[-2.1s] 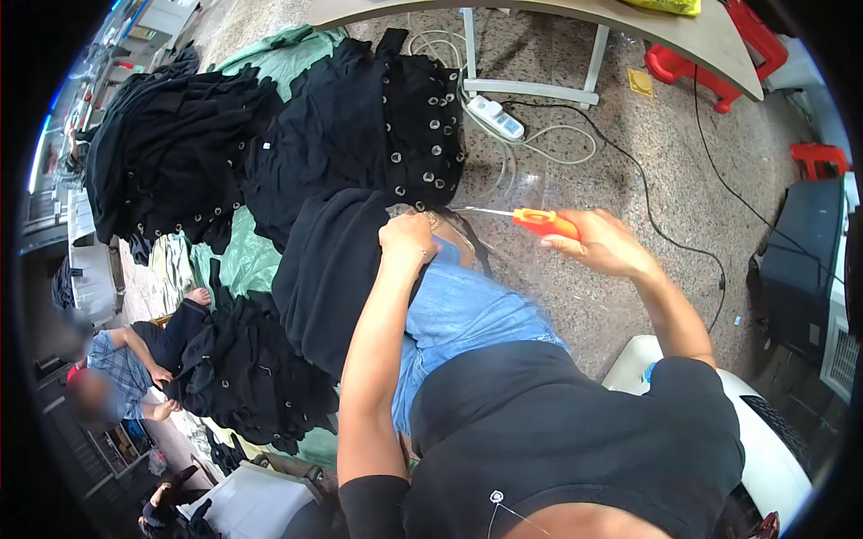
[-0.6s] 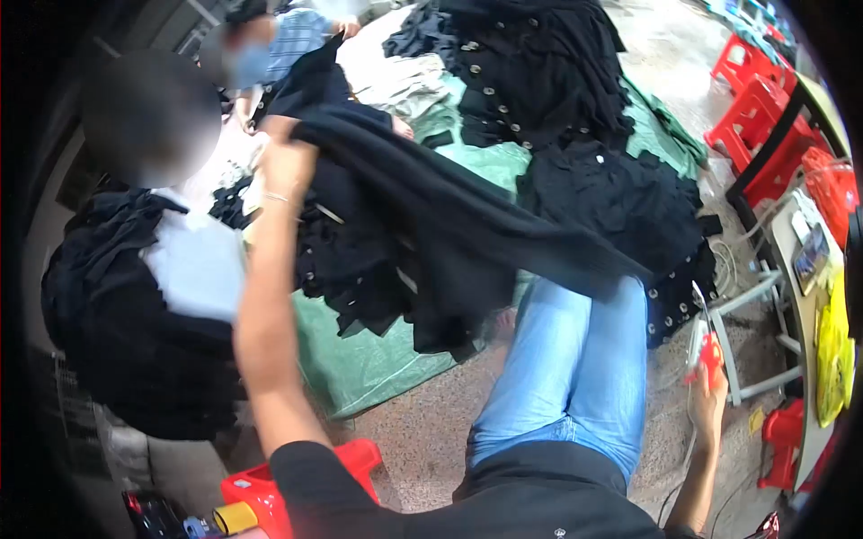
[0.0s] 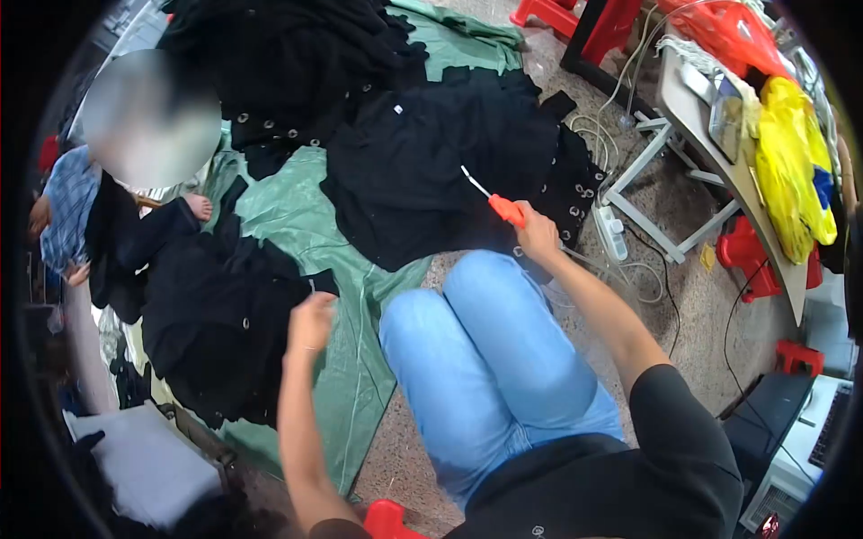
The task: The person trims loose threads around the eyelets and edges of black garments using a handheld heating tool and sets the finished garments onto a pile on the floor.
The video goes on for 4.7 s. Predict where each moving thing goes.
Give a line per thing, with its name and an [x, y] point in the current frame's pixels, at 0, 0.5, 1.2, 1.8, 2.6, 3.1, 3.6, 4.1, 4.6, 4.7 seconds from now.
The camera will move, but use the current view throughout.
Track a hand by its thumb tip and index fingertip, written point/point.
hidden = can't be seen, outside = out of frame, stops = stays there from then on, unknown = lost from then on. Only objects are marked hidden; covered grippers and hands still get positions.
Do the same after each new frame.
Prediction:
orange heating tool with metal nozzle: [506, 209] [485, 247] [647, 249] [621, 372] [489, 437] [422, 465] [437, 455] [445, 463] [471, 437] [468, 438]
black knit cardigan with metal eyelets: [445, 162] [445, 162] [446, 213] [502, 273] [489, 289] [467, 304] [472, 298] [463, 311] [467, 299] [469, 298]
left hand: [329, 310]/[330, 298] [392, 244]/[394, 234] [232, 381]/[235, 371] [428, 401]/[440, 402] [369, 403]/[355, 393] [353, 431]/[332, 420] [360, 421]/[348, 405] [338, 433]/[328, 416] [350, 401]/[344, 385] [350, 406]/[335, 389]
right hand: [512, 221]/[515, 205] [501, 248]/[497, 223] [625, 262]/[622, 229] [620, 406]/[611, 363] [500, 454]/[489, 426] [438, 479]/[452, 457] [449, 471]/[465, 447] [457, 479]/[468, 453] [484, 455]/[490, 430] [481, 454]/[484, 430]

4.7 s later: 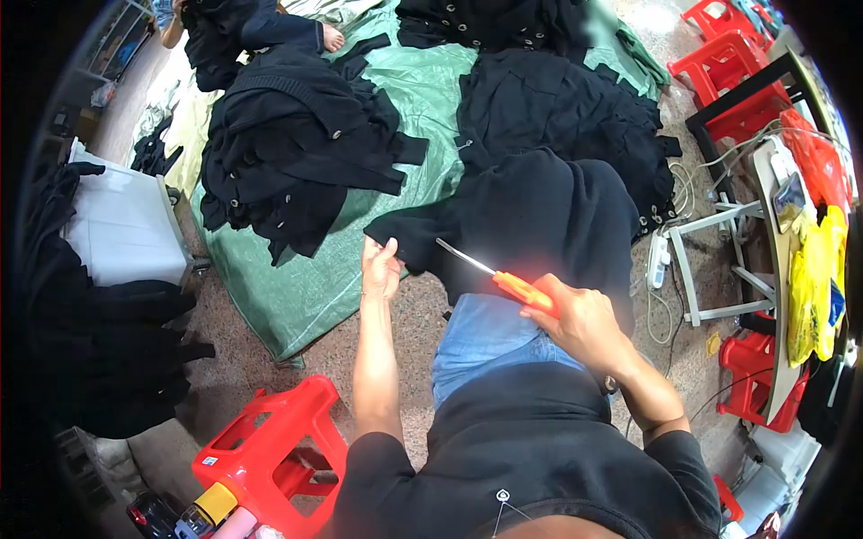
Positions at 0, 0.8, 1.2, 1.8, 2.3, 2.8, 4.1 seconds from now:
orange heating tool with metal nozzle: [523, 291] [506, 309] [496, 312] [618, 284] [689, 303] [639, 297] [563, 315]
black knit cardigan with metal eyelets: [539, 222] [525, 228] [521, 227] [526, 234] [560, 251] [559, 223] [549, 229]
left hand: [396, 237]/[389, 218] [369, 255]/[355, 224] [353, 257]/[329, 230] [361, 250]/[336, 229] [385, 213]/[398, 197] [424, 243]/[431, 241] [456, 283]/[458, 264]
right hand: [526, 313]/[540, 292] [515, 331]/[542, 311] [507, 335]/[533, 315] [602, 304]/[613, 287] [677, 309]/[682, 298] [627, 308]/[637, 302] [561, 338]/[586, 320]

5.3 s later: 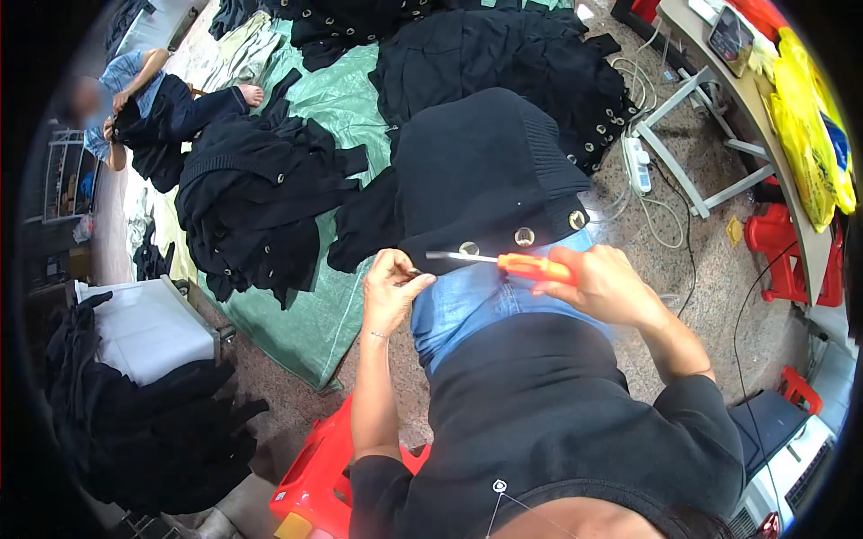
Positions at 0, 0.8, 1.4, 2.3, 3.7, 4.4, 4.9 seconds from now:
orange heating tool with metal nozzle: [535, 268] [579, 265] [625, 263] [642, 268] [574, 117] [551, 135] [501, 132]
black knit cardigan with metal eyelets: [479, 178] [471, 178] [459, 178] [450, 177] [241, 207] [255, 195] [255, 195]
left hand: [432, 278]/[413, 267] [460, 269]/[452, 261] [509, 254]/[509, 230] [546, 254]/[542, 241] unknown
right hand: [536, 293]/[555, 270] [582, 288]/[590, 275] [625, 284]/[631, 271] [642, 288]/[652, 274] [562, 125]/[563, 111] [548, 142]/[555, 132] [518, 128]/[513, 116]

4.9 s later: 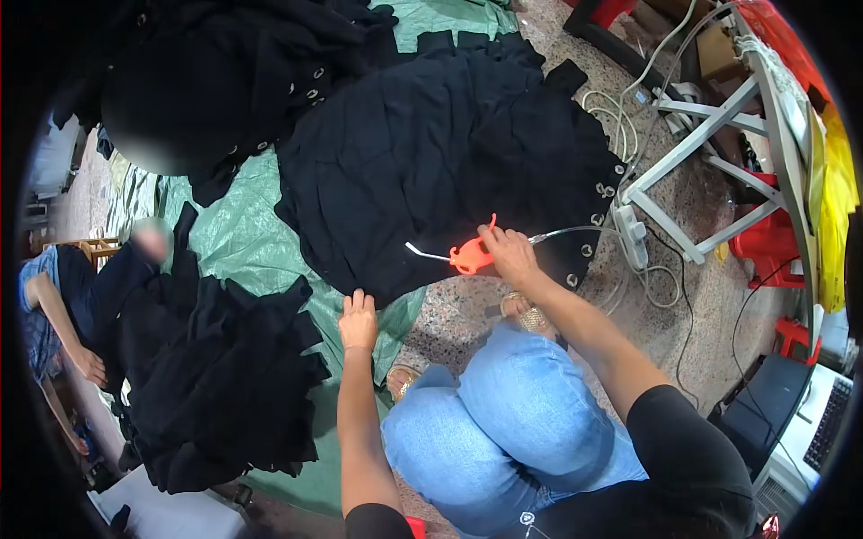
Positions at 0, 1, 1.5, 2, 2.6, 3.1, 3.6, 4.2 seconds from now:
orange heating tool with metal nozzle: [473, 256] outside hidden [672, 461] [568, 536] outside outside outside
black knit cardigan with metal eyelets: [438, 168] [537, 310] [565, 529] [501, 461] [509, 402] [489, 471] [494, 449] [495, 448]
left hand: [368, 305]/[367, 299] [450, 269]/[458, 254] outside [415, 498]/[445, 493] [398, 428]/[398, 419] [376, 490]/[375, 476] [390, 476]/[386, 462] [389, 477]/[394, 464]

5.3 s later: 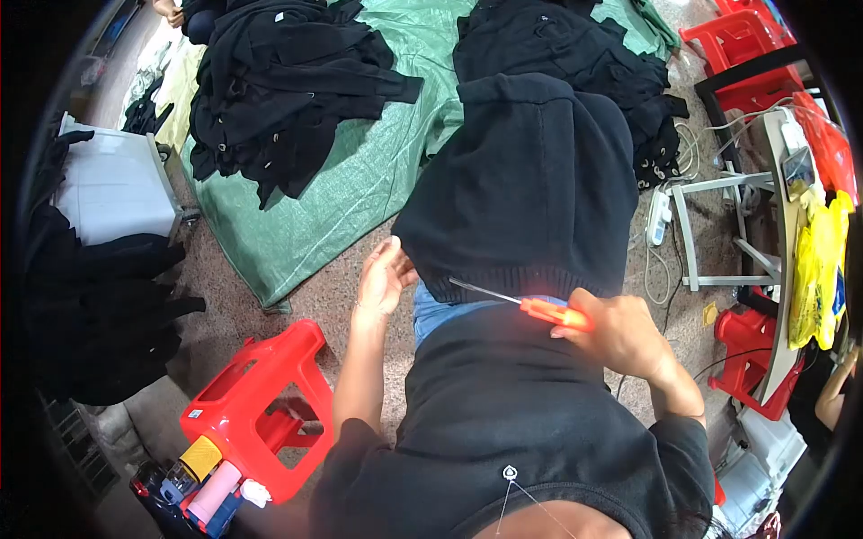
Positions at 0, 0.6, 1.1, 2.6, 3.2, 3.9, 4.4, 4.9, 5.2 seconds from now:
orange heating tool with metal nozzle: [554, 315] [659, 245] [676, 233] [564, 280] [533, 282] [550, 298] [581, 312] [629, 311] [619, 326]
black knit cardigan with metal eyelets: [523, 195] [565, 203] [520, 161] [541, 172] [539, 179] [553, 184] [572, 189] [585, 193] [584, 196]
left hand: [393, 239]/[402, 238] [333, 228]/[326, 232] [199, 97]/[191, 95] [428, 229]/[423, 213] [392, 239]/[383, 225] [427, 250]/[418, 229] [467, 262]/[464, 248] [528, 273]/[544, 256] [512, 265]/[521, 253]
right hand: [555, 334]/[586, 315] [637, 258]/[648, 238] [659, 241]/[668, 233] [559, 302]/[577, 281] [531, 305]/[558, 287] [550, 319]/[577, 305] [578, 332]/[599, 320] [619, 330]/[631, 320] [614, 343]/[625, 334]

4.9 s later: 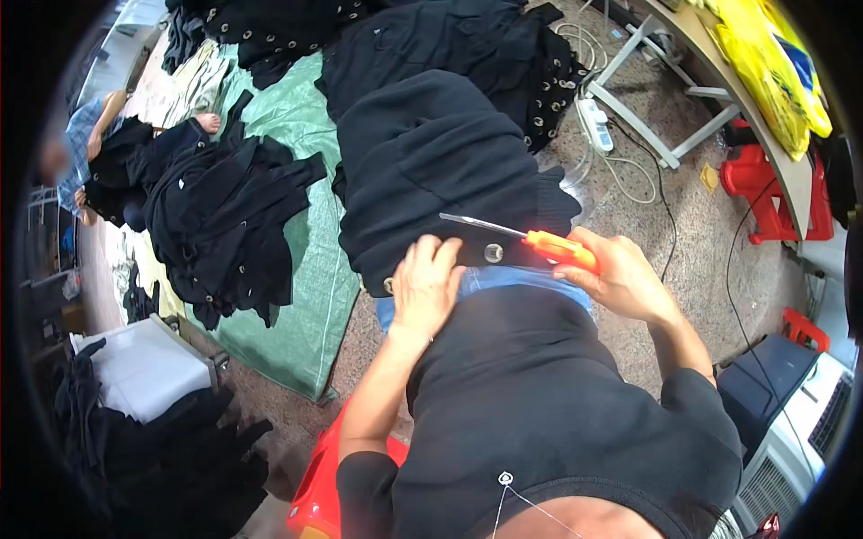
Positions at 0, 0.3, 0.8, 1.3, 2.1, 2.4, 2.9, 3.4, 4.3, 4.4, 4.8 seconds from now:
orange heating tool with metal nozzle: [560, 251] [565, 269] [605, 266] [625, 261] [667, 229] [614, 188] [571, 104] [500, 98] [471, 82] [475, 62] [630, 201]
black knit cardigan with metal eyelets: [438, 178] [446, 178] [452, 180] [458, 178] [452, 173] [431, 182] [156, 211] [217, 213] stops
black knit cardigan with metal eyelets: [452, 43] [452, 43] [452, 43] [452, 43] [452, 43] [452, 43] [452, 43] [452, 43] [422, 62] [414, 52] [416, 174]
left hand: [456, 271]/[455, 250] [441, 272]/[436, 259] [493, 267]/[492, 246] [504, 261]/[503, 245] [442, 241]/[417, 175] [376, 223]/[359, 214] unknown
right hand: [556, 277]/[571, 257] [564, 291]/[581, 272] [603, 287]/[616, 270] [621, 286]/[632, 272] [649, 240]/[647, 216] [603, 202]/[601, 171] [556, 113]/[554, 93] [496, 107]/[502, 96] [480, 86]/[474, 74] [476, 67]/[474, 53] [603, 226]/[581, 179]

